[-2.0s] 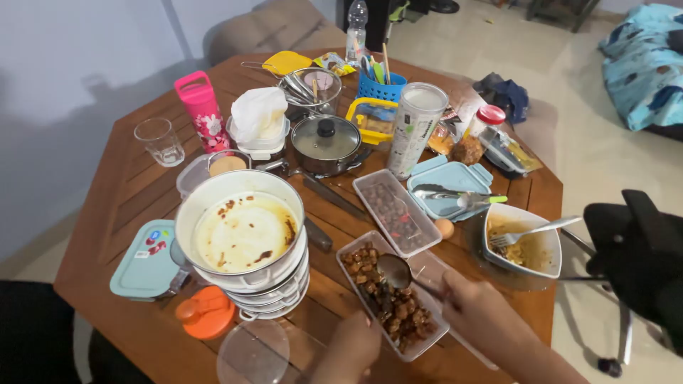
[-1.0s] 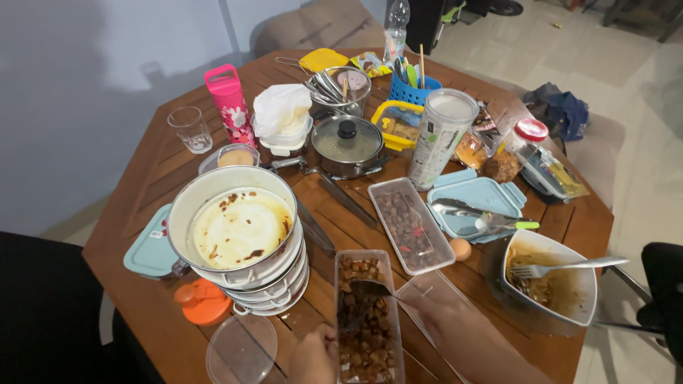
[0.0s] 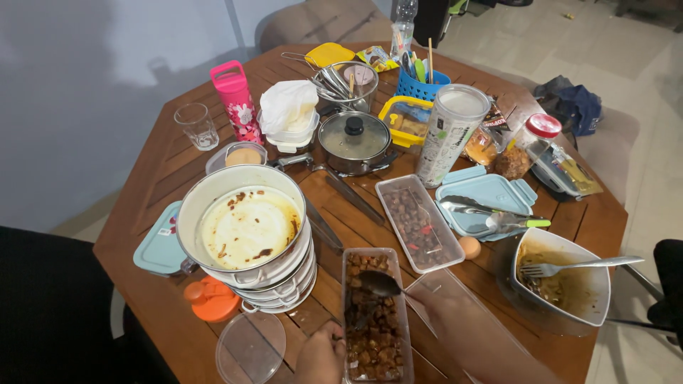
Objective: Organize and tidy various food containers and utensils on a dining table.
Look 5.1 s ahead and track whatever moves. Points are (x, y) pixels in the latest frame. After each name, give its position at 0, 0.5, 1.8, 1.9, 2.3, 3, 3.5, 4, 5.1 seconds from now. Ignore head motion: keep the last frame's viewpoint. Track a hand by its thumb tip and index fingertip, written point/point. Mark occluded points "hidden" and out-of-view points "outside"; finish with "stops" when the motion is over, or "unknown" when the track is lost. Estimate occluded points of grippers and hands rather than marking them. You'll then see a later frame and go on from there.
metal spoon: (394, 289) (400, 282) (402, 314) (403, 310) (399, 312) (401, 280) (387, 292) (391, 278) (402, 298)
right hand: (432, 311)/(411, 291) (437, 304)/(421, 294) (436, 325)/(419, 316) (441, 321)/(420, 311) (439, 322)/(422, 316) (434, 293)/(412, 279) (413, 302)/(400, 289) (415, 293)/(406, 282) (431, 311)/(419, 301)

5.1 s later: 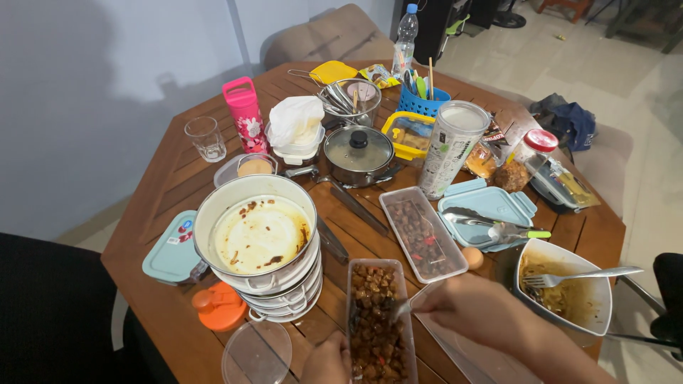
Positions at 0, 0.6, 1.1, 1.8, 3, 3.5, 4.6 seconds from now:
metal spoon: (406, 308) (388, 300) (388, 318) (392, 288) (402, 310) (375, 334) (398, 283)
left hand: (344, 352)/(343, 349) (331, 348)/(335, 340) stops
right hand: (434, 321)/(423, 311) (417, 312)/(399, 299) (417, 327)/(403, 315) (424, 307)/(410, 293) (442, 325)/(426, 313) (405, 345)/(391, 339) (420, 295)/(410, 289)

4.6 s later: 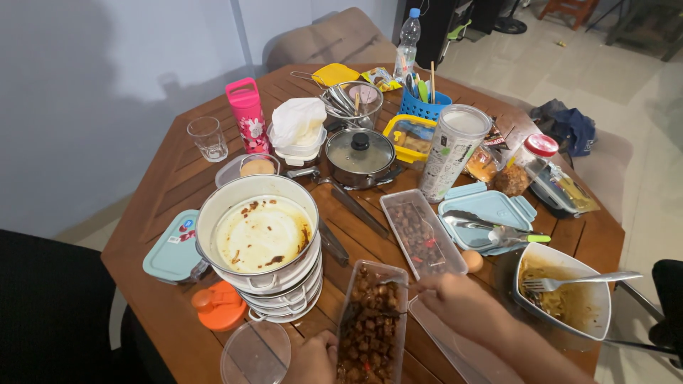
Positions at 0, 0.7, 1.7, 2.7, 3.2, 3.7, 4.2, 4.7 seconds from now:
metal spoon: (401, 285) (406, 310) (391, 265) (376, 270) (375, 284) (369, 298) (368, 309) (364, 323)
left hand: (331, 349)/(333, 346) (330, 350)/(333, 349) (339, 347)/(340, 346) (329, 349)/(331, 347) (321, 339)/(323, 337) stops
right hand: (424, 298)/(413, 292) (439, 321)/(426, 312) (416, 282)/(407, 272) (394, 287)/(388, 279) (396, 300)/(385, 288) (394, 312)/(382, 301) (397, 321)/(381, 312) (391, 337)/(377, 325)

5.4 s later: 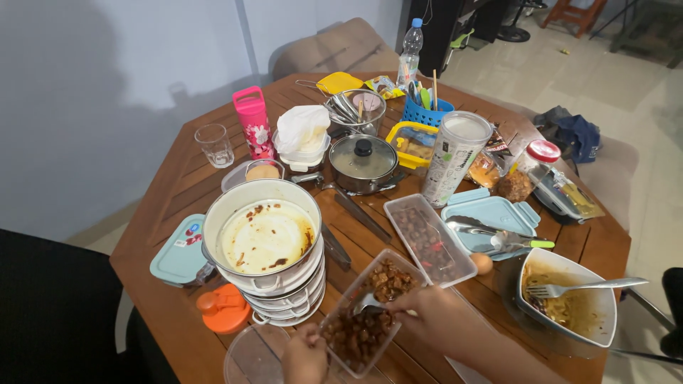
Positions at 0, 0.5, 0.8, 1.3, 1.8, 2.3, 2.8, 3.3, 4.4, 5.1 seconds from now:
clear rectangular container of brown diced food: (370, 314) (369, 310) (371, 310) (367, 309) (377, 300) (381, 300) (381, 301) (381, 300) (379, 301) (374, 312)
metal spoon: (374, 303) (375, 296) (382, 291) (393, 279) (398, 276) (405, 279) (407, 287) (413, 274) (406, 268) (413, 276)
left hand: (319, 338)/(312, 326) (314, 328)/(315, 327) (318, 326)/(319, 326) (317, 321)/(320, 330) (394, 341)/(358, 277) (385, 353)/(336, 291) (385, 352)/(336, 290) (384, 351)/(335, 289) (392, 354)/(331, 298) (325, 331)/(327, 327)
right hand: (400, 319)/(388, 308) (398, 315)/(388, 304) (406, 308)/(396, 300) (414, 296)/(404, 286) (419, 294)/(411, 284) (424, 296)/(416, 287) (428, 304)/(417, 295) (433, 291)/(424, 281) (423, 286)/(414, 272) (433, 289)/(426, 279)

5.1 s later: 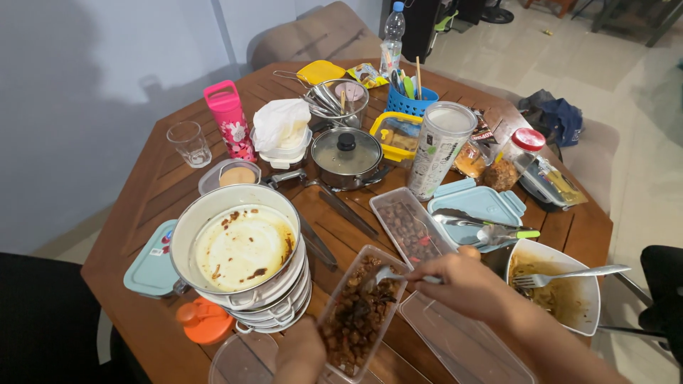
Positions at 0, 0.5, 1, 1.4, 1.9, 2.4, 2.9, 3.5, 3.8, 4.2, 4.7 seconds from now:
clear rectangular container of brown diced food: (359, 311) (361, 310) (359, 307) (359, 307) (358, 306) (358, 306) (348, 312) (383, 265) (387, 250) (385, 244) (384, 239)
metal spoon: (395, 276) (399, 287) (373, 306) (367, 311) (377, 310) (401, 279) (387, 284) (433, 227) (438, 221) (437, 212) (436, 199)
left hand: (309, 334)/(312, 329) (323, 323)/(321, 328) (307, 311)/(333, 310) (308, 310)/(335, 310) (308, 306)/(335, 309) (314, 299)/(332, 308) (295, 317)/(314, 319) (327, 271)/(350, 270) (332, 259)/(357, 259) (329, 252)/(354, 252) (327, 250)/(352, 250)
right hand: (415, 290)/(408, 279) (437, 301)/(422, 288) (412, 313)/(397, 305) (402, 321)/(392, 310) (415, 317)/(403, 306) (428, 297)/(419, 285) (424, 302)/(407, 286) (470, 253)/(463, 235) (472, 250)/(464, 230) (468, 241)/(464, 230) (472, 230)/(461, 214)

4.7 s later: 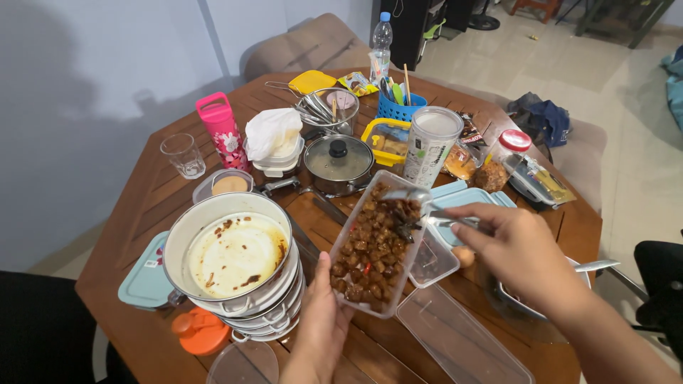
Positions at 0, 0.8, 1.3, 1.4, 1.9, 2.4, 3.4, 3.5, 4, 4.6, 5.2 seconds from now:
clear rectangular container of brown diced food: (377, 244) (371, 242) (372, 239) (368, 243) (367, 242) (369, 238) (362, 274) (363, 279) (360, 297) (374, 305) (375, 309)
metal spoon: (425, 205) (425, 213) (410, 211) (409, 219) (402, 240) (399, 229) (403, 233) (401, 249) (392, 286) (397, 276) (395, 279)
left hand: (321, 256)/(346, 256) (314, 262)/(341, 258) (314, 260)/(341, 255) (312, 261)/(338, 256) (312, 262)/(337, 258) (313, 259)/(339, 255) (309, 293)/(335, 290) (314, 301)/(337, 296) (324, 320)/(349, 308) (357, 329)/(376, 339) (353, 318)/(362, 319)
right hand: (460, 234)/(449, 218) (439, 225)/(437, 211) (449, 240)/(439, 223) (452, 245)/(441, 230) (445, 260)/(436, 252) (438, 248)/(428, 236) (439, 255)/(427, 246) (434, 267)/(425, 259) (426, 298)/(412, 286) (423, 288)/(416, 280) (421, 297)/(413, 286)

